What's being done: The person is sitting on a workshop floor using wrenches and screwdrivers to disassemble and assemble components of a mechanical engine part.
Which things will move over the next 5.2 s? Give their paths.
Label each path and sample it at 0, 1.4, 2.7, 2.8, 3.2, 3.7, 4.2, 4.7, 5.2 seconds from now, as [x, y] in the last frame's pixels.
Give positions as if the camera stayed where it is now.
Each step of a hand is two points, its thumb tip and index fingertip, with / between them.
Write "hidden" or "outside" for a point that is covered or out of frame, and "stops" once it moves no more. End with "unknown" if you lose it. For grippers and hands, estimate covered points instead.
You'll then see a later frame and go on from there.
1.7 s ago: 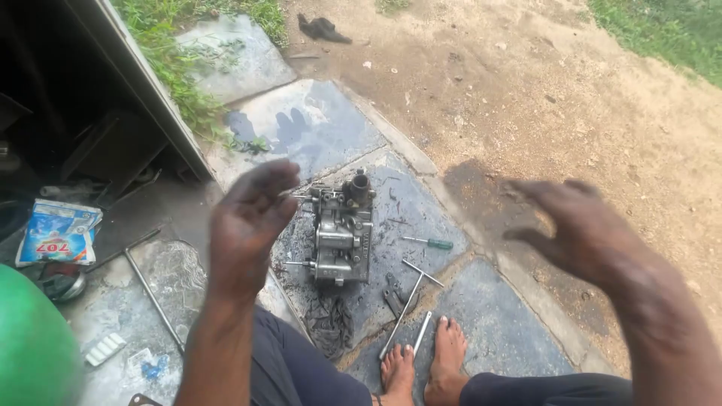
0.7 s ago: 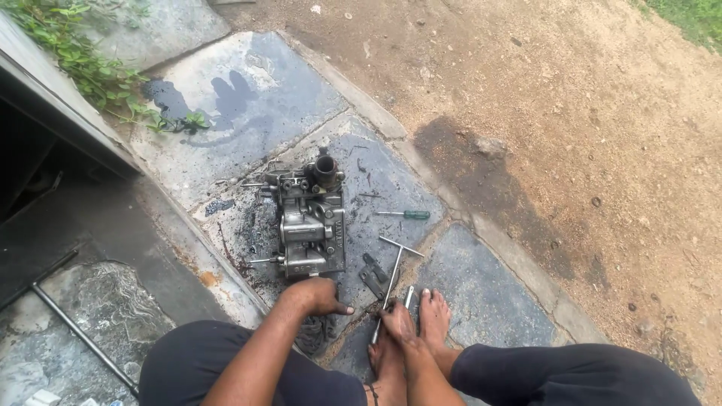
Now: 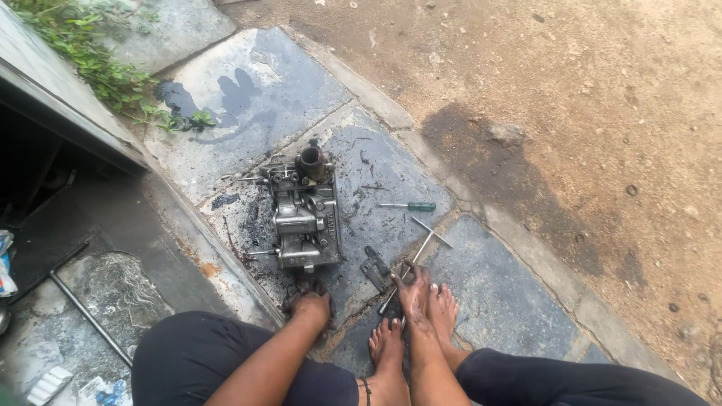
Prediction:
dark greasy rag: [305, 298] [299, 361] [347, 244] [342, 251] [302, 312] outside outside outside [309, 268]
short silver T-handle wrench: [411, 262] hidden hidden hidden hidden hidden hidden [414, 240] [414, 240]
L-shaped socket wrench: [403, 303] [403, 303] [403, 303] [403, 303] [403, 303] [403, 303] [403, 303] [403, 303] [396, 278]
dark forked metal bracket: [377, 268] [277, 292] outside outside outside outside stops
left hand: [324, 325]/[320, 299] [309, 286]/[319, 294] [156, 399]/[160, 387] outside outside outside outside outside/[100, 405] [360, 273]/[357, 264]

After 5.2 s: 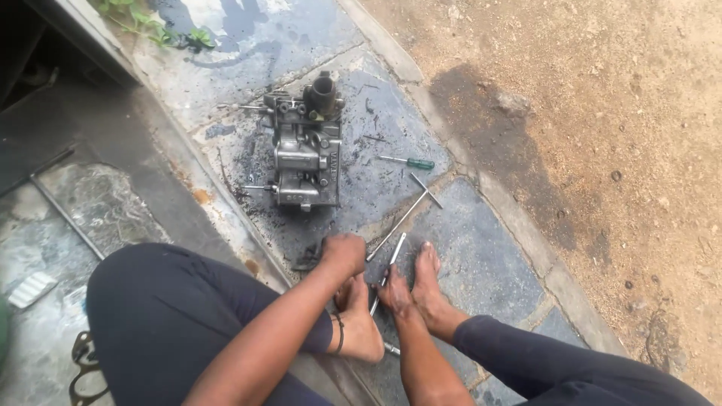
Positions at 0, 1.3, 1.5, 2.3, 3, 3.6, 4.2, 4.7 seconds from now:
dark greasy rag: [314, 255] [367, 171] [362, 191] [314, 362] [396, 363] outside outside outside
short silver T-handle wrench: [399, 223] [433, 177] [446, 176] [507, 248] [517, 307] outside outside outside
L-shaped socket wrench: [390, 265] [435, 252] [429, 236] [497, 248] [517, 323] outside hidden outside
green-handled screwdriver: [412, 162] [414, 175] [415, 177] [449, 230] [430, 254] [460, 343] outside outside
left hand: [359, 261]/[356, 250] [392, 181]/[391, 176] [397, 190]/[395, 186] [315, 336]/[340, 307] [367, 359]/[396, 336] outside outside outside
right hand: [371, 286]/[389, 270] [441, 245]/[434, 244] [440, 227]/[434, 226] [476, 223]/[470, 203] [464, 270]/[461, 231] [543, 385]/[519, 349] outside outside

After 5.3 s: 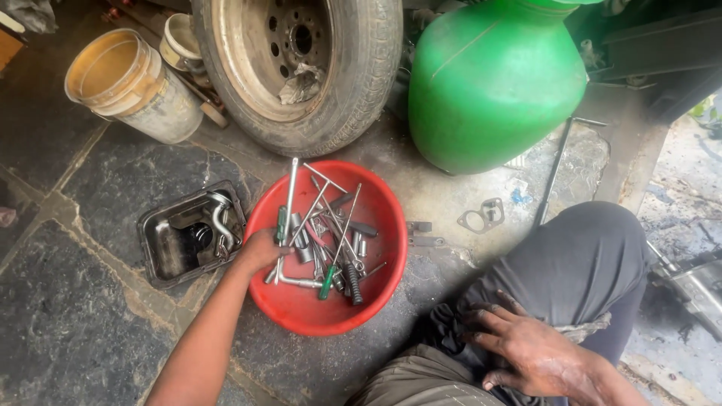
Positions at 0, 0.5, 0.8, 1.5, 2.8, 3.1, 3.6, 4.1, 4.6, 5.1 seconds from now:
dark greasy rag: [530, 327] [546, 375] outside outside [558, 379] stops
short silver T-handle wrench: [305, 220] [341, 218] [341, 218] [341, 218] hidden hidden hidden hidden hidden hidden
L-shaped socket wrench: [287, 223] [307, 205] [307, 205] [307, 205] hidden hidden hidden hidden hidden hidden
long dark T-handle wrench: [553, 171] [553, 171] [553, 171] [510, 182] outside outside outside outside outside outside
left hand: [293, 244]/[288, 237] [412, 260]/[410, 233] outside/[574, 379] [516, 216]/[505, 195] outside outside outside outside outside outside
right hand: [483, 384]/[468, 334] [556, 370]/[537, 354] outside outside outside outside outside outside outside outside

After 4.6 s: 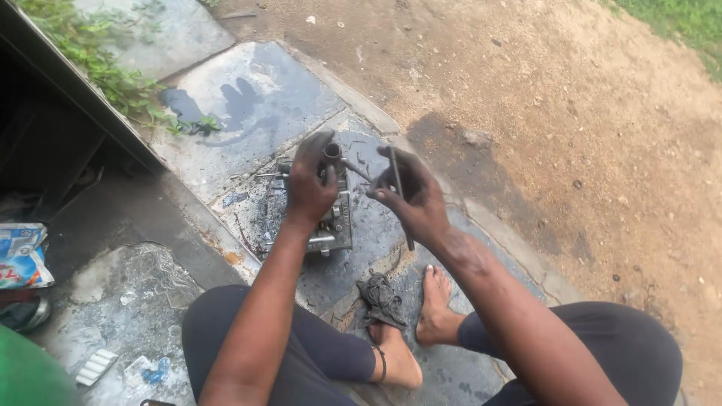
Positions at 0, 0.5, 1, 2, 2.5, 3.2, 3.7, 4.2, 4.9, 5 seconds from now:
long dark T-handle wrench: [372, 183] [427, 243] [434, 248] [425, 236] [426, 239] [391, 213] [375, 222] [373, 193] [342, 167] [344, 166]
left hand: [337, 167]/[343, 140] [376, 195]/[421, 169] [395, 200]/[385, 201] [390, 200]/[400, 186] [398, 193]/[394, 190] [371, 191]/[357, 196] [390, 227]/[392, 211] [365, 164]/[369, 163] [342, 155]/[351, 148] [342, 155]/[350, 149]
right hand: [378, 195]/[388, 148] [383, 238]/[389, 171] [391, 237]/[397, 227] [380, 233]/[377, 206] [373, 222]/[383, 199] [382, 183]/[372, 161] [388, 202]/[383, 189] [381, 187]/[363, 170] [342, 151]/[326, 132] [343, 154]/[327, 135]

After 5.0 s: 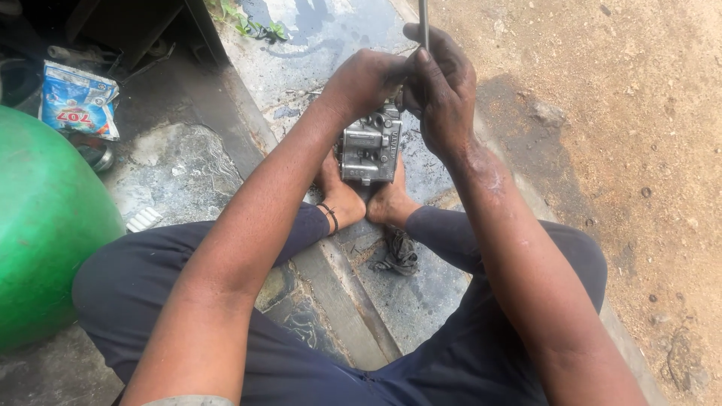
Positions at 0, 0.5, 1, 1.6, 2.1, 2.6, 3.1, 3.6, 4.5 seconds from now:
long dark T-handle wrench: [417, 56] [413, 86] [406, 96] [369, 93] [347, 91] [380, 96] [389, 109] [380, 97] [368, 109]
left hand: [410, 74]/[419, 69] [400, 64]/[421, 50] [422, 49]/[423, 77] [385, 101]/[398, 51] [370, 99]/[381, 91] [377, 102]/[386, 96] [375, 95]/[387, 98] [358, 87]/[393, 68] [377, 107]/[369, 95]
right hand: [416, 57]/[403, 37] [406, 85]/[404, 73] [420, 65]/[404, 62] [386, 87]/[376, 84] unknown

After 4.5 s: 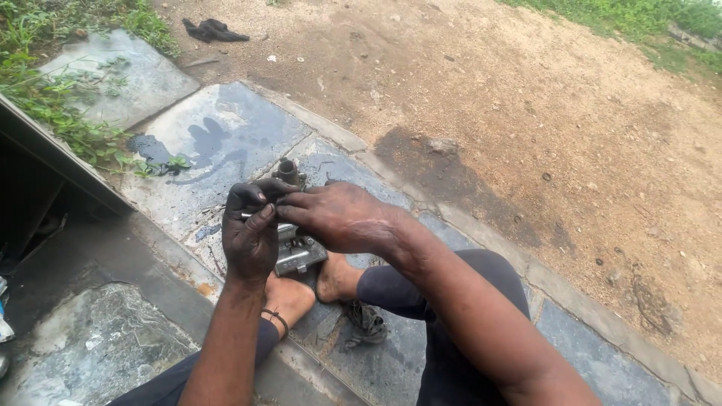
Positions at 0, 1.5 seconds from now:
long dark T-handle wrench: [259, 213] [265, 246]
left hand: [266, 209]/[254, 202] [302, 223]/[291, 212]
right hand: [307, 231]/[278, 215] [282, 249]/[268, 230]

